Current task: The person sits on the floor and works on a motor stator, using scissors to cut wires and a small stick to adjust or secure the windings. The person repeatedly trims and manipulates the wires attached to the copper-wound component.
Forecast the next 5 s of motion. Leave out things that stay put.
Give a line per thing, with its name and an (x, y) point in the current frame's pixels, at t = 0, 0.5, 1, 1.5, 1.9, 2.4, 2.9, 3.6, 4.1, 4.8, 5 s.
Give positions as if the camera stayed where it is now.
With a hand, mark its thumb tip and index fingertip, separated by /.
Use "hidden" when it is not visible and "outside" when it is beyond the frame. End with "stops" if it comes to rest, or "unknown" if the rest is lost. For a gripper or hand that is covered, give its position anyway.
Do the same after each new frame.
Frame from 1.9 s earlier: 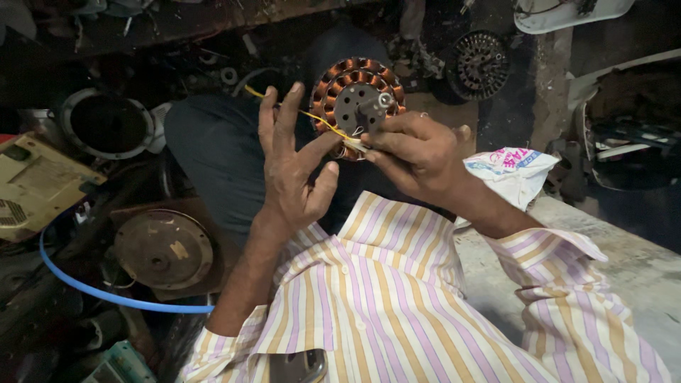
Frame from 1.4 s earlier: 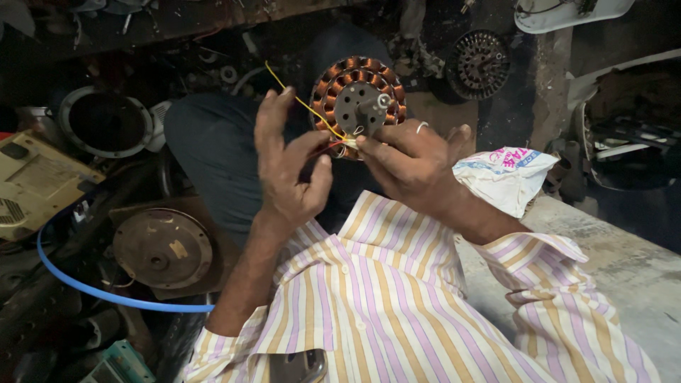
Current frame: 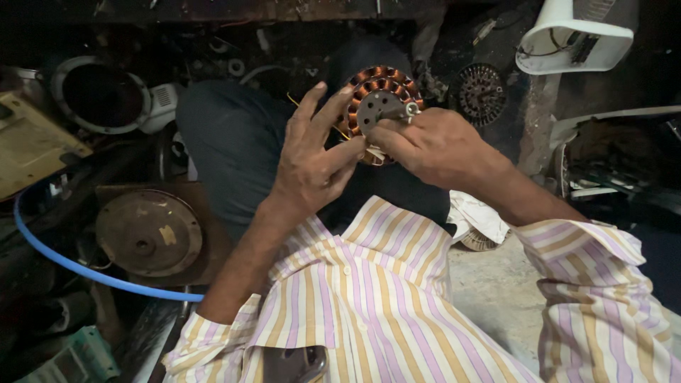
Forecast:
left hand: (358, 152)/(364, 142) (349, 161)/(350, 139) (355, 167)/(340, 152) (349, 181)/(343, 173) (361, 191)/(360, 192) (352, 173)/(337, 179) (361, 184)/(354, 184) (379, 167)/(391, 152) (353, 146)/(352, 139) (381, 135)/(389, 129) (380, 139)/(381, 130)
right hand: (395, 146)/(377, 129) (408, 151)/(396, 135) (410, 144)/(397, 129) (411, 134)/(409, 125) (404, 144)/(396, 154) (404, 148)/(395, 153) (407, 147)/(397, 154) (387, 165)/(386, 176) (405, 149)/(403, 135) (387, 156)/(396, 149) (389, 151)/(397, 144)

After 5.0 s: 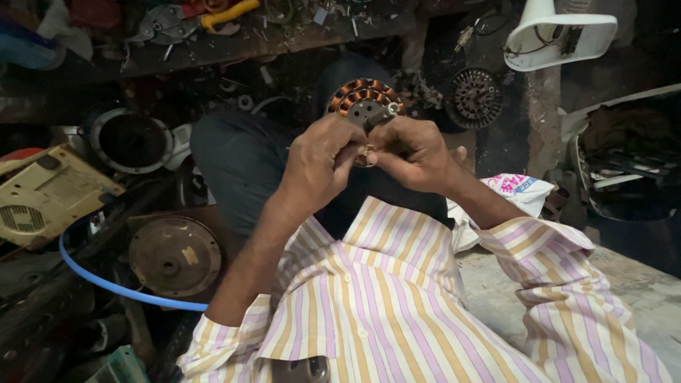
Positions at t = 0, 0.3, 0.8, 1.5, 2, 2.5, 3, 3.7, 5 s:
left hand: (360, 145)/(358, 137) (363, 160)/(361, 152) (350, 150)/(365, 131) (352, 170)/(351, 160) (347, 169)/(349, 160) (346, 177)/(349, 165) (356, 168)/(360, 158) (356, 171)/(365, 159) (370, 169)/(362, 163)
right hand: (373, 157)/(379, 149) (377, 155)/(379, 148) (372, 163)/(373, 157) (386, 133)/(382, 131) (385, 134)/(380, 132) (388, 130)/(384, 124) (389, 123)/(390, 113) (392, 152)/(391, 139) (379, 140)/(378, 131)

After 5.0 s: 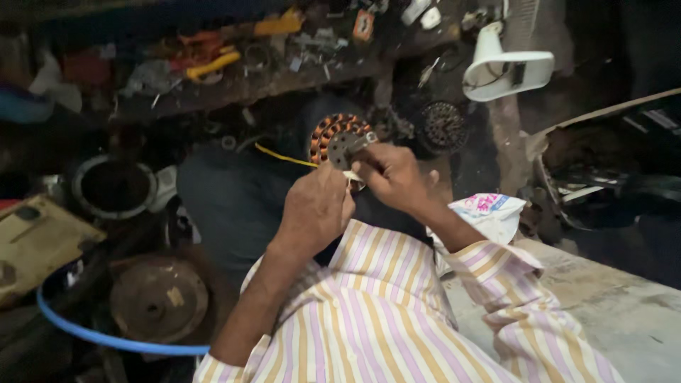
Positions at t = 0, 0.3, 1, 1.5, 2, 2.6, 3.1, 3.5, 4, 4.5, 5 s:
copper-wound motor stator with lead wires: (344, 149) (348, 149) (351, 143) (358, 147) (352, 143) (347, 142) (349, 140) (351, 146) (347, 143) stops
left hand: (349, 192)/(340, 187) (355, 192)/(355, 189) (361, 195)/(363, 191) (364, 197)/(369, 190) (364, 175)/(361, 170) (360, 170)/(360, 149) (358, 167)/(354, 144) (354, 176)/(350, 154) (351, 171)/(358, 154) (353, 175)/(353, 169) (351, 173)/(354, 155)
right hand: (355, 164)/(354, 156) (361, 164)/(360, 154) (358, 153)/(374, 148) (377, 170)/(383, 167) (364, 172)/(358, 171) (363, 168)/(363, 162) (369, 168)/(369, 157) (367, 169)/(360, 169) (367, 168)/(365, 170) (367, 172)/(367, 169) (367, 173)/(362, 172)

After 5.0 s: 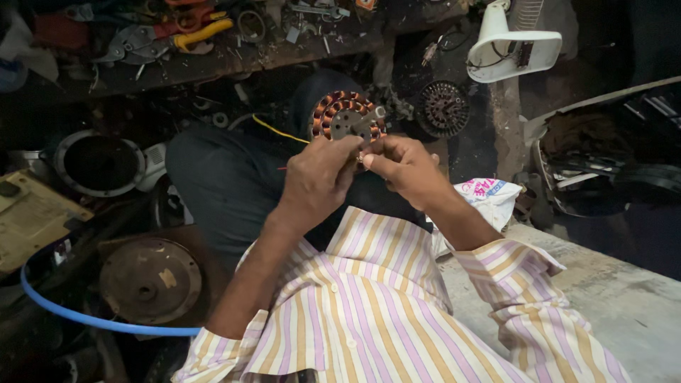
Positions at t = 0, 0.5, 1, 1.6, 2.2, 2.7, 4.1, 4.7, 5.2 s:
orange-handled scissors: (183, 11) (183, 11) (183, 11) (183, 11) (183, 11) (183, 11) hidden (434, 206) (420, 202)
left hand: (353, 159)/(357, 140) (354, 171)/(359, 146) (336, 148)/(338, 141) (348, 144)/(349, 131) (342, 153)/(342, 153) (355, 157)/(352, 154) unknown
right hand: (368, 160)/(363, 159) (365, 161)/(360, 161) (362, 170)/(363, 171) (361, 178)/(359, 171) (364, 177)/(362, 167) (366, 176)/(367, 162) (418, 179)/(429, 144) (411, 224)/(409, 205) (442, 239)/(422, 182)

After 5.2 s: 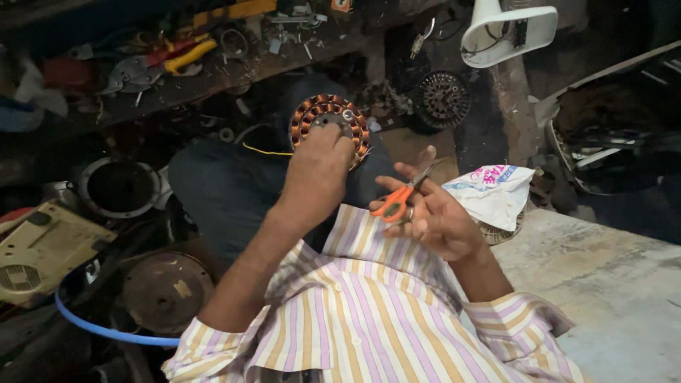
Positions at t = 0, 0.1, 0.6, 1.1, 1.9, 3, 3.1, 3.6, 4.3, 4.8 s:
orange-handled scissors: (406, 191) (407, 193) (376, 199) (361, 184) (354, 174) (349, 171) (350, 172) (347, 171) (351, 167) (406, 122)
left hand: (347, 160)/(348, 155) (344, 155)/(345, 146) (336, 148)/(339, 131) (340, 154)/(353, 139) (353, 165)/(360, 139) (340, 150)/(335, 133) (339, 152)/(332, 133) (338, 153)/(329, 133) (329, 137)/(318, 113) outside
right hand: (420, 224)/(398, 170) (410, 221)/(398, 170) (386, 223)/(371, 186) (370, 207)/(362, 179) (357, 201)/(353, 172) (354, 196)/(353, 166) (355, 197)/(351, 167) (354, 196)/(351, 165) (357, 193)/(351, 156) (404, 146)/(410, 104)

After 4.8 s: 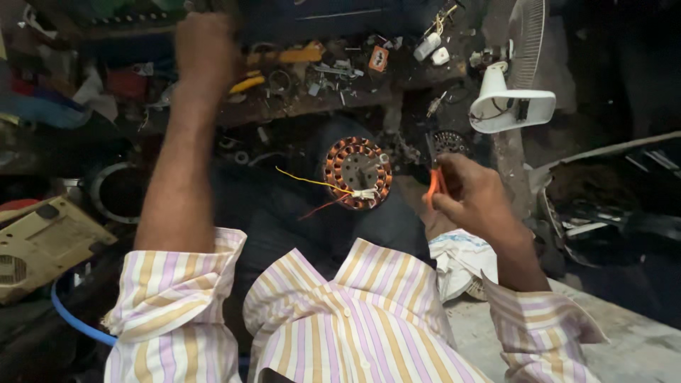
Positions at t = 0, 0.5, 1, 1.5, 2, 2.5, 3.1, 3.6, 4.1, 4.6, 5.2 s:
copper-wound motor stator with lead wires: (356, 173) (356, 173) (346, 160) (345, 164) (344, 171) (348, 168) (344, 172) (345, 173) (348, 168) (345, 165) (337, 166)
orange-handled scissors: (434, 172) (353, 65) (346, 65) stops
left hand: (226, 35)/(233, 26) (290, 182)/(288, 170) (313, 186)/(310, 161) (296, 178)/(298, 177) (330, 161)/(333, 151) (344, 184)/(351, 171) (345, 182)/(341, 171) (345, 178)/(342, 169) (312, 174)/(294, 145) (332, 190)/(304, 155) (314, 161)/(307, 141)
right hand: (428, 193)/(436, 156) (351, 71)/(353, 59) (392, 92)/(398, 87) (344, 186)/(346, 173) (336, 195)/(341, 174) (364, 156)/(362, 153) (387, 147)/(387, 140) (393, 155)/(392, 147) (415, 188)/(420, 174) (379, 179)/(387, 155) (368, 162)/(370, 141)

